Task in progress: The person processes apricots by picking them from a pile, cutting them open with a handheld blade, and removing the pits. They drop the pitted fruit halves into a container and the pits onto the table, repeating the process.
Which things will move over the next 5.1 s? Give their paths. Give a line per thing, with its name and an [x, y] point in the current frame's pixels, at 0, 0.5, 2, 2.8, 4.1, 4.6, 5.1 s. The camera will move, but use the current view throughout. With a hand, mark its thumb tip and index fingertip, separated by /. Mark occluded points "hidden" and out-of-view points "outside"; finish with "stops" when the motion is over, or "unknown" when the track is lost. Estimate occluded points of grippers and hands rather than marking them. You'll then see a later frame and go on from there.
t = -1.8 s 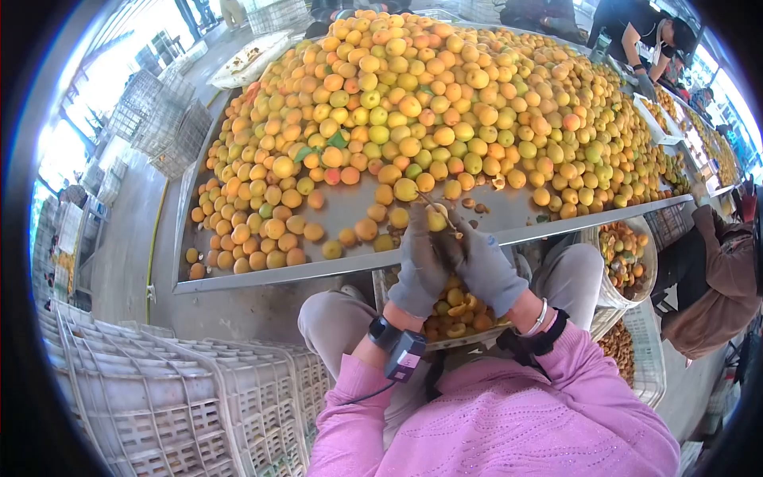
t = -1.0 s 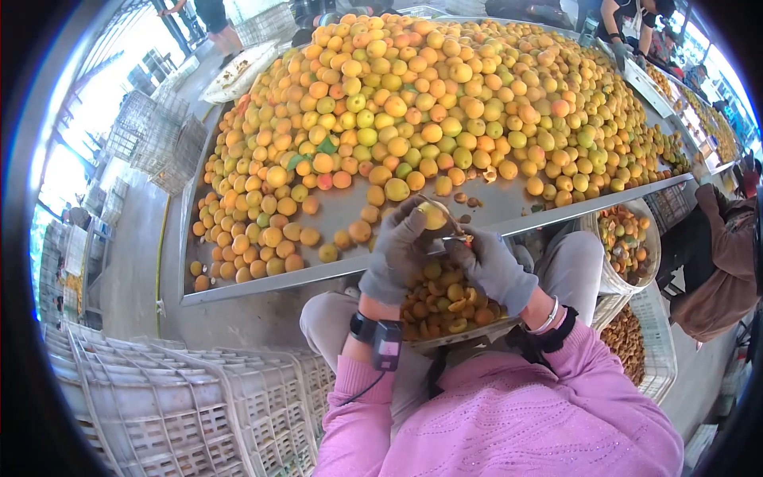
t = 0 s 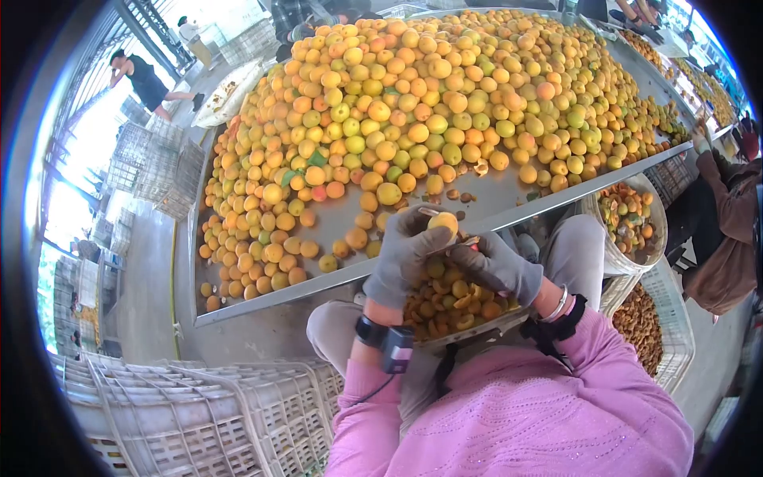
curved knife with red handle: [467, 241] [474, 235] [493, 199] [482, 148] [423, 142] [423, 139] [410, 135]
yellow apricot: [442, 225] [442, 228] [483, 238] [447, 241] hidden hidden hidden
left hand: [446, 232]/[450, 216] [448, 231]/[455, 214] [487, 244]/[483, 240] [459, 232]/[455, 225] [405, 182]/[422, 188] [410, 183]/[427, 191] [411, 193]/[424, 200]
right hand: [452, 257]/[436, 248] [463, 260]/[451, 254] [474, 210]/[468, 217] [454, 153]/[448, 172] [401, 147]/[401, 153] [400, 145]/[399, 143] [389, 149]/[391, 156]

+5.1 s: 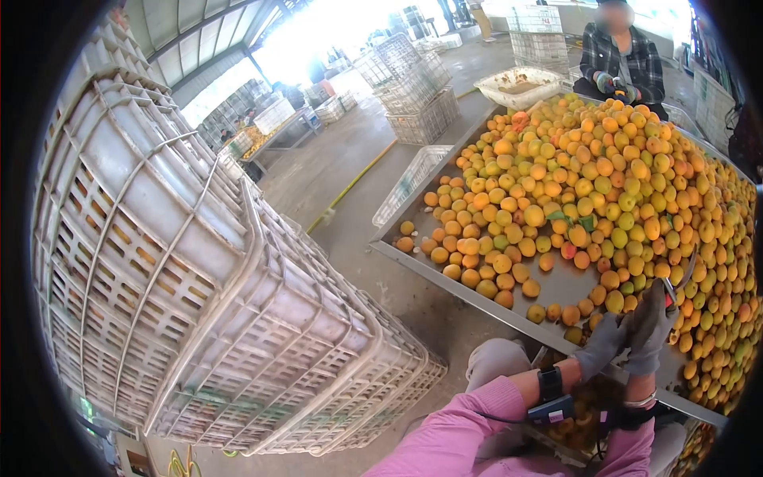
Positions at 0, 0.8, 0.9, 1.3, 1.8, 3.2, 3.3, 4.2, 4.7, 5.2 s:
curved knife with red handle: [675, 290] [670, 274] [685, 288] [696, 329] [659, 315] hidden hidden [668, 335] [659, 340] [646, 334]
yellow-orange apricot: [647, 327] [647, 327] [647, 327] [647, 327] hidden hidden hidden [639, 333] [639, 336] [630, 335]
left hand: [630, 319]/[630, 330] [619, 338]/[623, 322] [623, 314]/[632, 317] [641, 325]/[641, 327] [635, 368]/[642, 359] [641, 359]/[641, 361] [641, 359]/[643, 357] [638, 333]/[646, 324] [641, 337]/[650, 326] [636, 340]/[640, 325]
right hand: [657, 285]/[653, 291] [653, 275]/[648, 297] [673, 274]/[667, 294] [684, 322]/[673, 332] [648, 325]/[658, 322] [635, 333]/[649, 319] [641, 334]/[654, 322] [650, 341]/[649, 333] [654, 348]/[642, 348] [639, 344]/[639, 345]

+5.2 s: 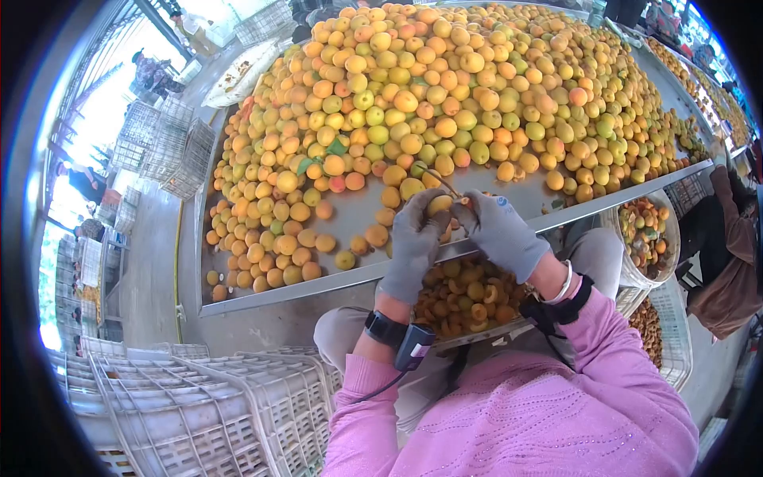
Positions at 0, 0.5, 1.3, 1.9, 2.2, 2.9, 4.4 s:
curved knife with red handle: [455, 194] [450, 209] [459, 232] [480, 233] [473, 248] [483, 247] [481, 213]
yellow-orange apricot: [441, 207] [430, 196] [435, 219] [452, 217] [445, 235] [449, 234] hidden
left hand: [448, 208]/[444, 192] [415, 200]/[434, 187] [432, 236]/[442, 206] [453, 229]/[457, 204] [456, 243]/[457, 218] [461, 242]/[466, 215] [457, 217]/[469, 218]
right hand: [452, 210]/[461, 208] [445, 228]/[447, 210] [445, 248]/[442, 238] [469, 248]/[461, 254] [466, 265]/[460, 260] [471, 266]/[461, 264] [468, 209]/[471, 213]

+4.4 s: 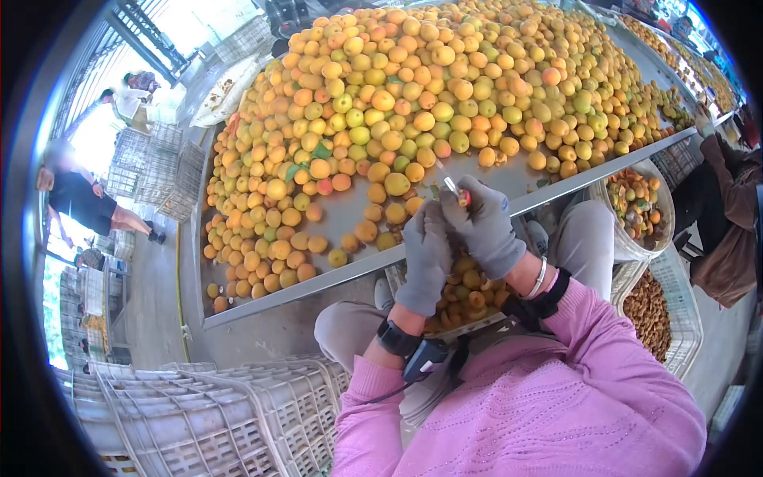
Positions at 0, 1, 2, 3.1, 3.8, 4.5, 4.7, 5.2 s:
curved knife with red handle: [459, 193] [494, 116] [463, 136] [451, 180] [439, 152] [456, 163] [459, 164] [465, 168]
yellow-orange apricot: hidden [447, 219] [435, 216] [413, 224] hidden hidden hidden hidden
orange apricot: [415, 206] hidden hidden hidden [417, 185] [435, 194] [438, 199] [446, 205]
left hand: [437, 200]/[450, 201] [445, 207]/[446, 200] [414, 184]/[421, 180] [404, 192]/[419, 183] [391, 196]/[397, 183] [428, 202]/[421, 183] [445, 207]/[427, 188] [438, 205]/[440, 190]
right hand: [445, 190]/[451, 195] [465, 122]/[463, 139] [439, 135]/[445, 148] [440, 196]/[450, 191] [419, 199]/[420, 177] [448, 181]/[439, 177] [445, 187]/[439, 181] [454, 179]/[444, 179]

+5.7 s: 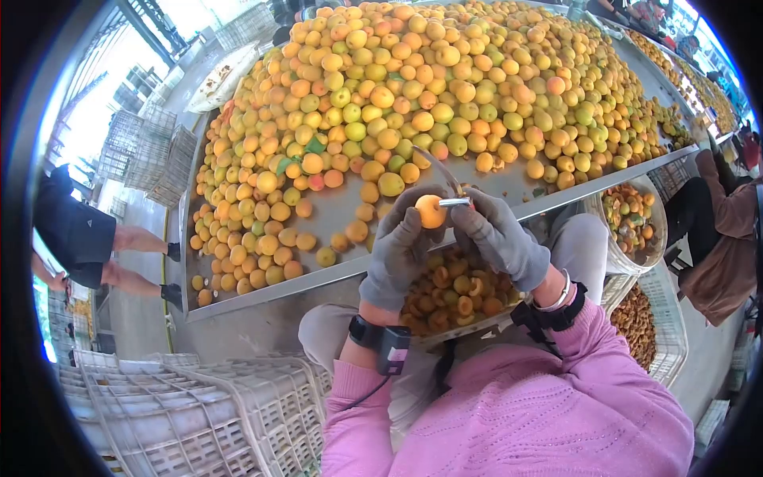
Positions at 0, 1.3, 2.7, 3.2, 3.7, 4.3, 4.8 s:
curved knife with red handle: [459, 193] [446, 202] [459, 229] [466, 228] [465, 229] [468, 186] [472, 186]
orange apricot: [430, 211] [418, 191] [427, 218] [433, 213] [442, 210] [458, 213] [453, 206]
left hand: [410, 204]/[436, 189] [399, 193]/[416, 176] [432, 217]/[437, 203] [430, 218]/[437, 187] [446, 222]/[444, 191] [461, 232]/[457, 193] [441, 206]/[442, 196]
right hand: [457, 208]/[447, 219] [441, 218]/[443, 204] [452, 247]/[444, 245] [453, 246]/[444, 242] [457, 248]/[451, 261] [471, 194]/[455, 213] [462, 192]/[452, 209]

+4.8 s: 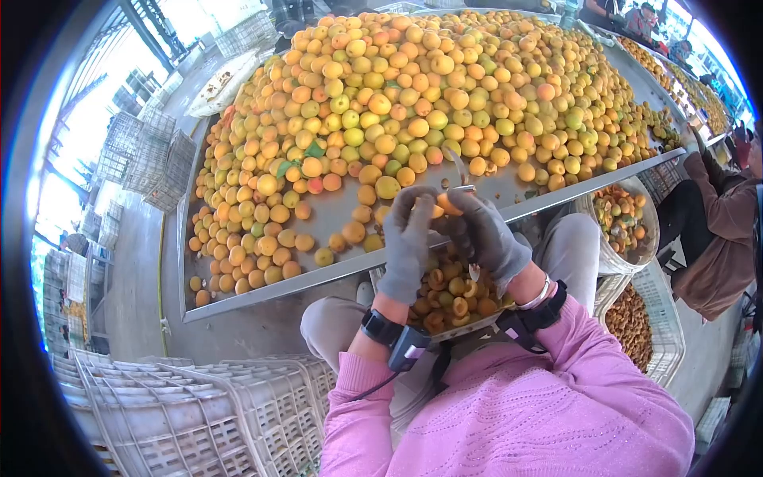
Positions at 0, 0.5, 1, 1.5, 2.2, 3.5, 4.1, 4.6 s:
curved knife with red handle: [465, 185] [478, 182] [492, 198] [482, 211] [462, 208] [452, 195] [437, 208] [449, 231]
orange apricot: [447, 204] [448, 204] [481, 217] hidden hidden hidden hidden hidden
pale orange apricot: [383, 215] [383, 215] [395, 212] [407, 209] [435, 207] [429, 205] [412, 198] [420, 224]
left hand: [436, 204]/[437, 195] [427, 208]/[431, 189] [431, 181]/[435, 180] [412, 211]/[409, 204] [430, 212]/[440, 189] [426, 201]/[434, 189] [399, 200]/[415, 186] [434, 230]/[427, 189]
right hand: [456, 190]/[447, 207] [479, 183]/[469, 211] [492, 202]/[476, 225] [466, 233]/[463, 226] [460, 223]/[445, 220] [440, 206]/[440, 208] [430, 225]/[431, 217] [447, 247]/[441, 245]

